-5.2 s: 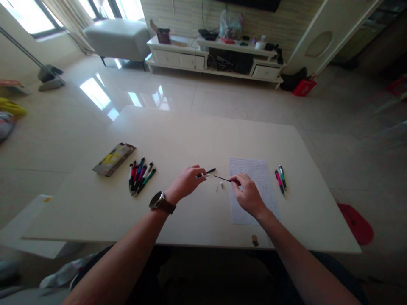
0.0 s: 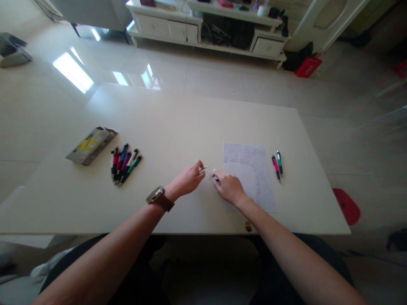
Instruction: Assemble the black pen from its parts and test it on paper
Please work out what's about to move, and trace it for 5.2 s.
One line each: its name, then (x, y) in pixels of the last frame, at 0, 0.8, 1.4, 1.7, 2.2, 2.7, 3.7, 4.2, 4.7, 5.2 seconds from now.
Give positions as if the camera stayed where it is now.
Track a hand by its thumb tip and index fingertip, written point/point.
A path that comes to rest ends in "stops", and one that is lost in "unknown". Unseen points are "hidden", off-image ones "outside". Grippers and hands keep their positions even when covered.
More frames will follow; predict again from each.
white pen barrel with black clip: (201, 170) (194, 170) (194, 179) (194, 183) (189, 185) (193, 188) (197, 192) (197, 188) (196, 184) (202, 178)
thin ink refill: (205, 169) (198, 157) (206, 158) (205, 163) (203, 159) (212, 164) (219, 167) (227, 162) (223, 163) (226, 162)
black pen grip section: (217, 180) (215, 183) (222, 172) (219, 172) (222, 169) (230, 173) (238, 165) (238, 167) (239, 169) (239, 170)
left hand: (204, 172)/(205, 171) (201, 161)/(201, 162) (207, 159)/(202, 175) (208, 161)/(206, 175) (205, 163)/(205, 170) (214, 168)/(211, 179) (220, 174)/(220, 179) (215, 168)/(216, 171) (213, 167)/(212, 164) (210, 176)/(207, 160)
right hand: (215, 181)/(212, 179) (213, 184)/(212, 183) (216, 172)/(217, 172) (215, 172)/(214, 169) (213, 166)/(213, 167) (216, 172)/(216, 174) (228, 160)/(227, 163) (237, 155)/(237, 159) (232, 158)/(234, 162) (235, 157)/(238, 161)

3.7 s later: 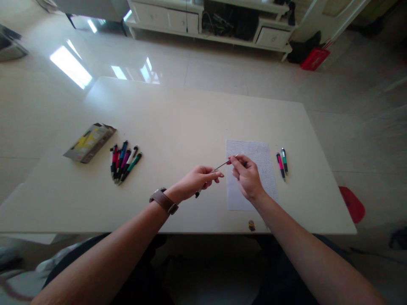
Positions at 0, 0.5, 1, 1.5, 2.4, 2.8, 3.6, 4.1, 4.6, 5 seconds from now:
white pen barrel with black clip: (199, 191) (199, 187) (199, 183) (205, 177) (206, 172) (208, 171) stops
thin ink refill: (222, 165) (231, 160) (226, 161) (230, 160) (221, 166) (219, 168) stops
black pen grip section: (244, 164) (244, 166) (244, 168) (244, 170) (242, 165) (240, 167) (236, 170) stops
left hand: (224, 173)/(223, 178) (219, 167)/(219, 169) (216, 166)/(215, 162) (213, 174)/(210, 158) (215, 173)/(211, 159) (216, 171)/(212, 162) (213, 173)/(216, 169) (217, 174)/(215, 167) stops
right hand: (232, 158)/(231, 161) (242, 153)/(241, 157) (237, 156)/(238, 160) (239, 155)/(242, 159) (230, 160)/(231, 164) (226, 163)/(227, 167) (221, 168)/(224, 174) (222, 168)/(224, 173) (224, 166)/(227, 172) (221, 168)/(224, 173)

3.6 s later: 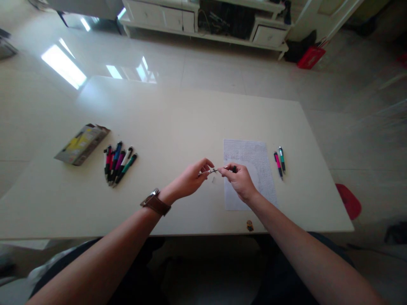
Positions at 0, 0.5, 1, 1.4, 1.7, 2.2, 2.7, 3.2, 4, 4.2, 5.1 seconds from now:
black pen grip section: (233, 169) (233, 169) (235, 168) (233, 169) (232, 171) (233, 170) (234, 169) (232, 171) (232, 167) (230, 163) (214, 171)
small pen spring: (213, 180) (213, 180) (213, 180) (213, 180) (213, 180) (218, 173) (222, 167) (218, 170) (219, 169) (219, 168) hidden
right hand: (218, 168)/(221, 174) (219, 168)/(221, 173) (221, 166)/(224, 172) (218, 168)/(221, 173) (216, 169)/(217, 172) (216, 182)/(214, 183) (223, 167)/(224, 167) (220, 171)/(220, 170) (235, 154)/(226, 160) (233, 155)/(228, 159) (215, 173)/(219, 171)

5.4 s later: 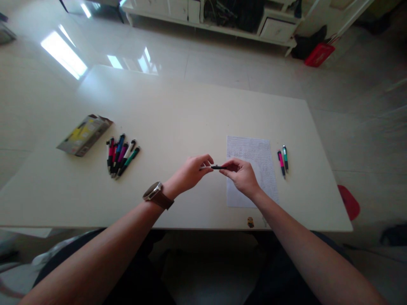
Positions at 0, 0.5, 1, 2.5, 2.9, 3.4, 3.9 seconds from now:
white pen barrel with black clip: (205, 168) (206, 168) (198, 157) hidden hidden (208, 168) (207, 168)
black pen grip section: (217, 167) (219, 167) (209, 154) (212, 162) (214, 166) (217, 168) (217, 168)
left hand: (213, 170)/(214, 166) (214, 170)/(215, 167) (204, 154)/(205, 161) (209, 161)/(206, 170) (211, 164)/(207, 173) (214, 171)/(215, 172) (215, 168)/(214, 172)
right hand: (218, 170)/(221, 168) (217, 168)/(221, 167) (220, 174)/(214, 168) (223, 162)/(226, 162) (219, 167)/(222, 166) (221, 165)/(221, 170) (221, 166)/(222, 172)

